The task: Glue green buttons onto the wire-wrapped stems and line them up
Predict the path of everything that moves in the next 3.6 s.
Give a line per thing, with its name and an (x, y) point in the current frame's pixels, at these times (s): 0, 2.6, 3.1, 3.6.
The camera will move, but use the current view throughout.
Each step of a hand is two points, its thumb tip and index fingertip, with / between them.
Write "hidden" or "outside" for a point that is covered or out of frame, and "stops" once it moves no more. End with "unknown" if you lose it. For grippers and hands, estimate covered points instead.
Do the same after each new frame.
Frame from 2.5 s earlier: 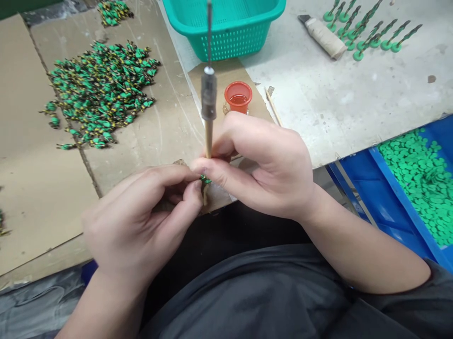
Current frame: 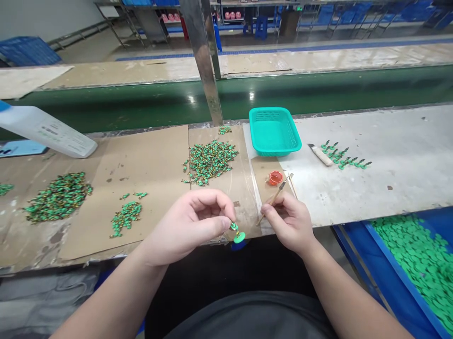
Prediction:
wire-wrapped stem with green button base: (236, 233) (328, 138) hidden hidden
wooden glue applicator with metal end: (275, 199) hidden hidden (266, 188)
left hand: (243, 224)/(228, 224) (342, 137)/(334, 132) (349, 131)/(339, 127) unknown

